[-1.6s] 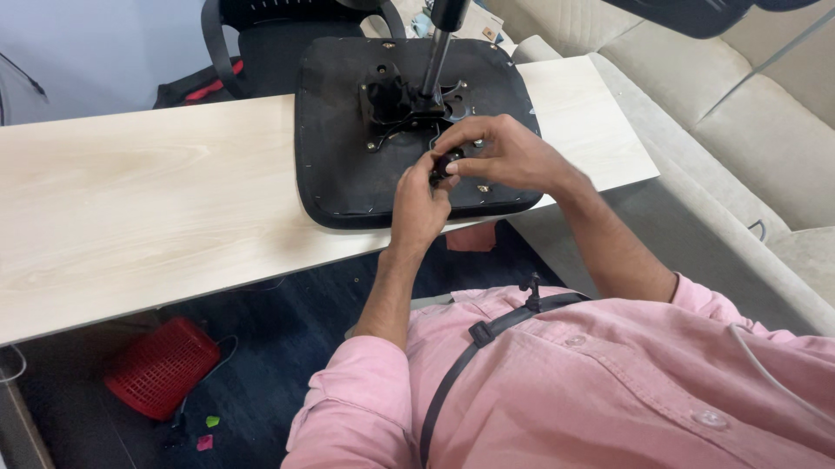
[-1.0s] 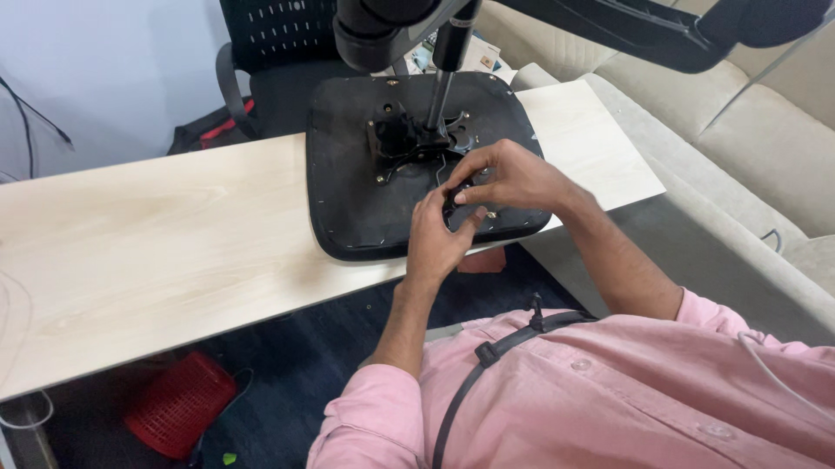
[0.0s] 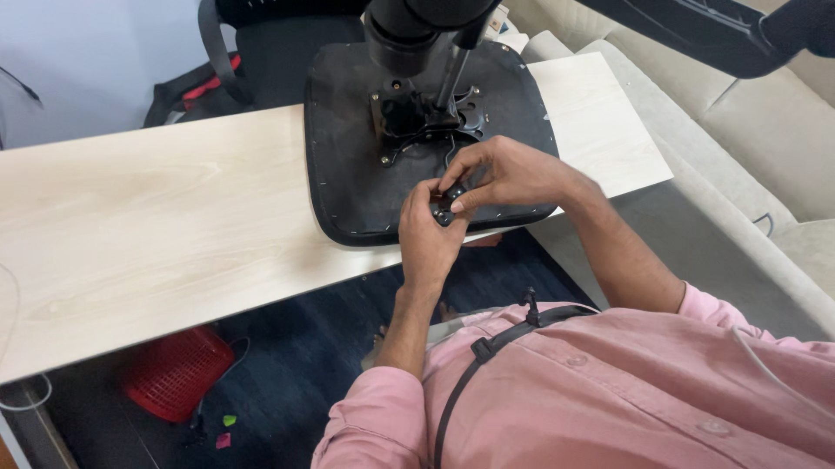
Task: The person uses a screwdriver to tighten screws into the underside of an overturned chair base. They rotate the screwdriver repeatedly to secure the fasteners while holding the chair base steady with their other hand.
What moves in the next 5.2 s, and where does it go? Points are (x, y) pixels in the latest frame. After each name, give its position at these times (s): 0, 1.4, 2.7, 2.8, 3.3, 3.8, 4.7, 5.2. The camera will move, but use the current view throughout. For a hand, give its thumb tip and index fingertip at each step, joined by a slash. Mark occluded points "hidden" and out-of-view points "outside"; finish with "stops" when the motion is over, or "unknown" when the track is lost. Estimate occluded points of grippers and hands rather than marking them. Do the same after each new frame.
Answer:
black-handled screwdriver: (446, 203) (446, 193) (443, 185) (441, 184) (451, 180) (454, 183) (442, 184) (449, 179)
left hand: (476, 202)/(446, 187) (466, 198)/(433, 186) (463, 188)/(434, 171) (462, 187)/(432, 172) (474, 189)/(440, 167) (464, 185)/(441, 168) (463, 186)/(435, 165) (460, 190)/(441, 171)
right hand: (458, 212)/(447, 190) (444, 199)/(439, 181) (446, 181)/(443, 166) (444, 179)/(443, 166) (457, 189)/(444, 169) (457, 193)/(434, 173) (447, 188)/(437, 165) (451, 190)/(439, 165)

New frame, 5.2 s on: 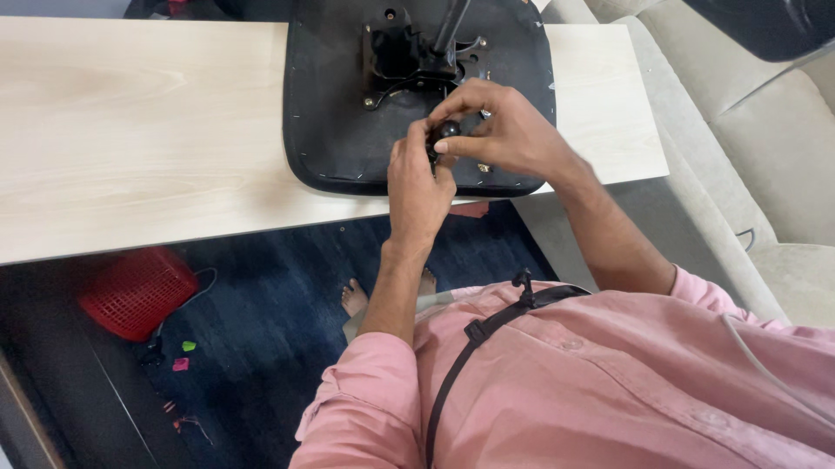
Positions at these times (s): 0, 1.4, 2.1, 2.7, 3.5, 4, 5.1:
black-handled screwdriver: (442, 137) (560, 108) (542, 121) (538, 120) (539, 124) (536, 130) (535, 130)
left hand: (452, 152)/(435, 127) (565, 125)/(562, 96) (556, 135)/(544, 108) (551, 139)/(535, 107) (545, 142)/(538, 99) (547, 140)/(532, 113) (539, 149)/(525, 125)
right hand: (442, 148)/(434, 118) (560, 123)/(558, 94) (546, 128)/(541, 106) (543, 122)/(551, 108) (541, 134)/(538, 108) (545, 138)/(536, 111) (540, 147)/(533, 121)

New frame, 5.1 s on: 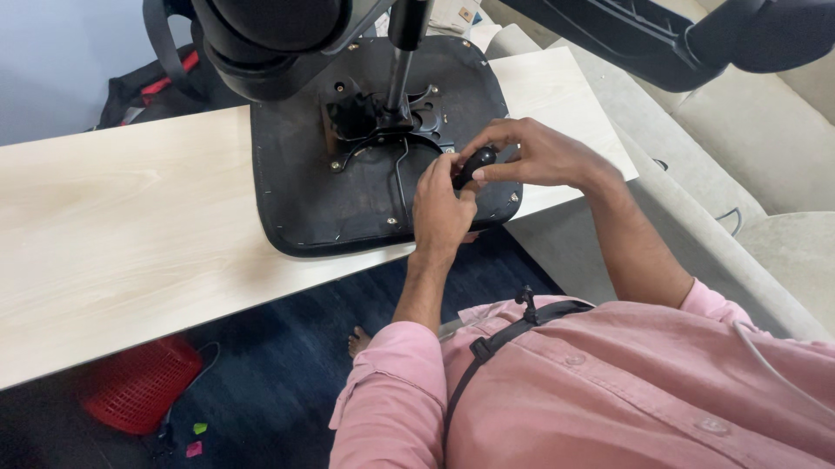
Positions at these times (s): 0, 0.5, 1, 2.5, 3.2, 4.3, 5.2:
black-handled screwdriver: (472, 165) (469, 167) (465, 159) (460, 171) (453, 168) (456, 166) (442, 175)
left hand: (481, 182)/(464, 162) (480, 181)/(467, 160) (472, 171)/(459, 146) (185, 264)/(150, 258) (174, 321)/(162, 313) (366, 263)/(380, 263) (457, 181)/(437, 167)
right hand: (478, 182)/(468, 158) (476, 179)/(468, 153) (470, 174)/(459, 145) (459, 183)/(472, 156) (456, 180)/(469, 152) (455, 177)/(452, 152) (446, 183)/(438, 162)

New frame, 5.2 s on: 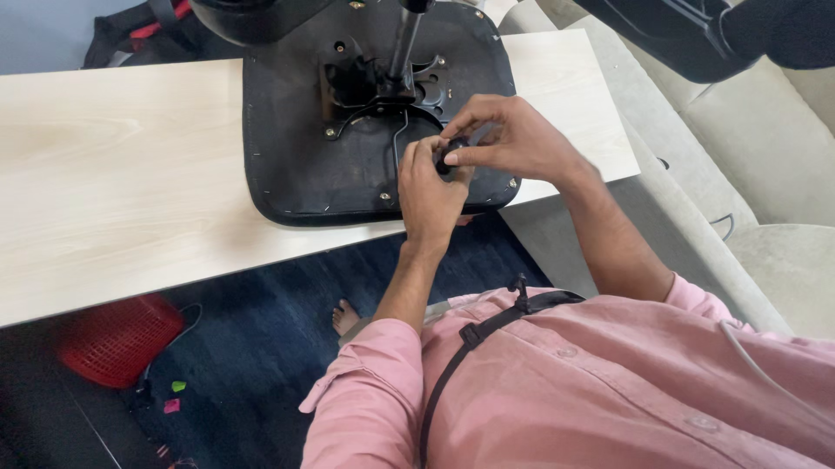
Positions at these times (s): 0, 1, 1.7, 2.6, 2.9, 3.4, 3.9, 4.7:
right hand: (454, 163)/(447, 141) (454, 162)/(445, 141) (450, 170)/(428, 147) (459, 175)/(434, 157) (460, 151)/(448, 139) (451, 156)/(444, 131) (452, 162)/(444, 139) (454, 159)/(442, 140)

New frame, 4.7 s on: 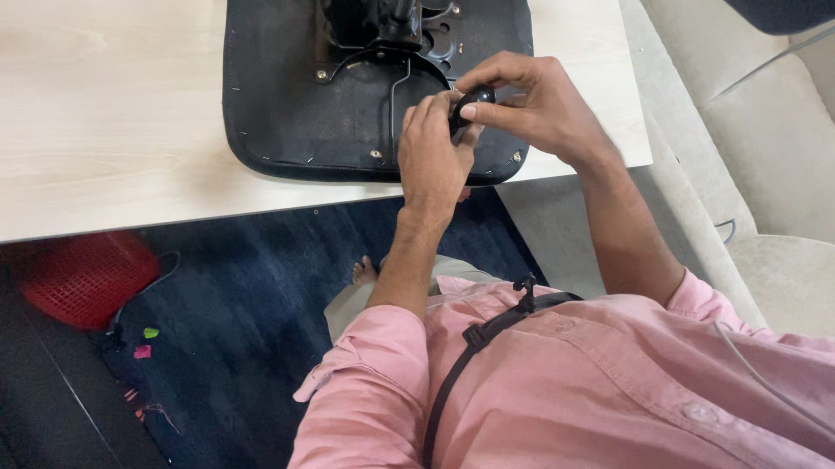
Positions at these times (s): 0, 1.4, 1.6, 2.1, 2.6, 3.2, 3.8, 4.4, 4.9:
left hand: (475, 128)/(456, 101) (468, 126)/(443, 102) (471, 124)/(442, 97) (482, 126)/(447, 83) (477, 130)/(454, 93) (469, 125)/(456, 88) (476, 126)/(456, 102) (479, 128)/(453, 72) (475, 130)/(449, 82)
right hand: (467, 113)/(458, 91) (457, 113)/(447, 95) (457, 111)/(442, 98) (462, 114)/(454, 95) (475, 96)/(480, 90) (475, 110)/(467, 91) (465, 104)/(467, 84) (472, 114)/(466, 91) (460, 122)/(458, 96)

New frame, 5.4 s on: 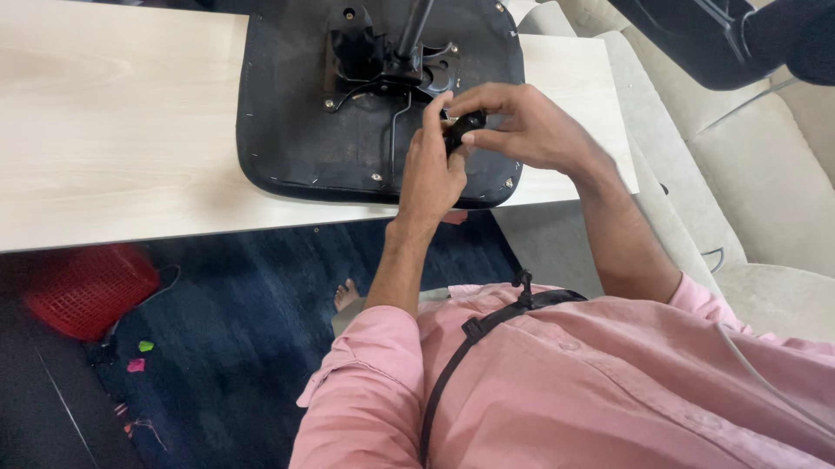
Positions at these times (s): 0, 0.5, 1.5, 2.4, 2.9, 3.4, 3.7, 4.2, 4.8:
left hand: (472, 148)/(449, 94) (478, 150)/(445, 98) (469, 144)/(444, 103) (467, 149)/(457, 125) (474, 150)/(461, 124) (476, 150)/(461, 125) (479, 155)/(463, 125) (477, 149)/(462, 120) (485, 156)/(454, 97)
right hand: (462, 140)/(449, 111) (473, 138)/(470, 117) (458, 135)/(446, 108) (463, 143)/(445, 123) (470, 135)/(468, 118) (472, 132)/(470, 107) (478, 124)/(484, 112) (473, 137)/(463, 108) (471, 127)/(475, 117)

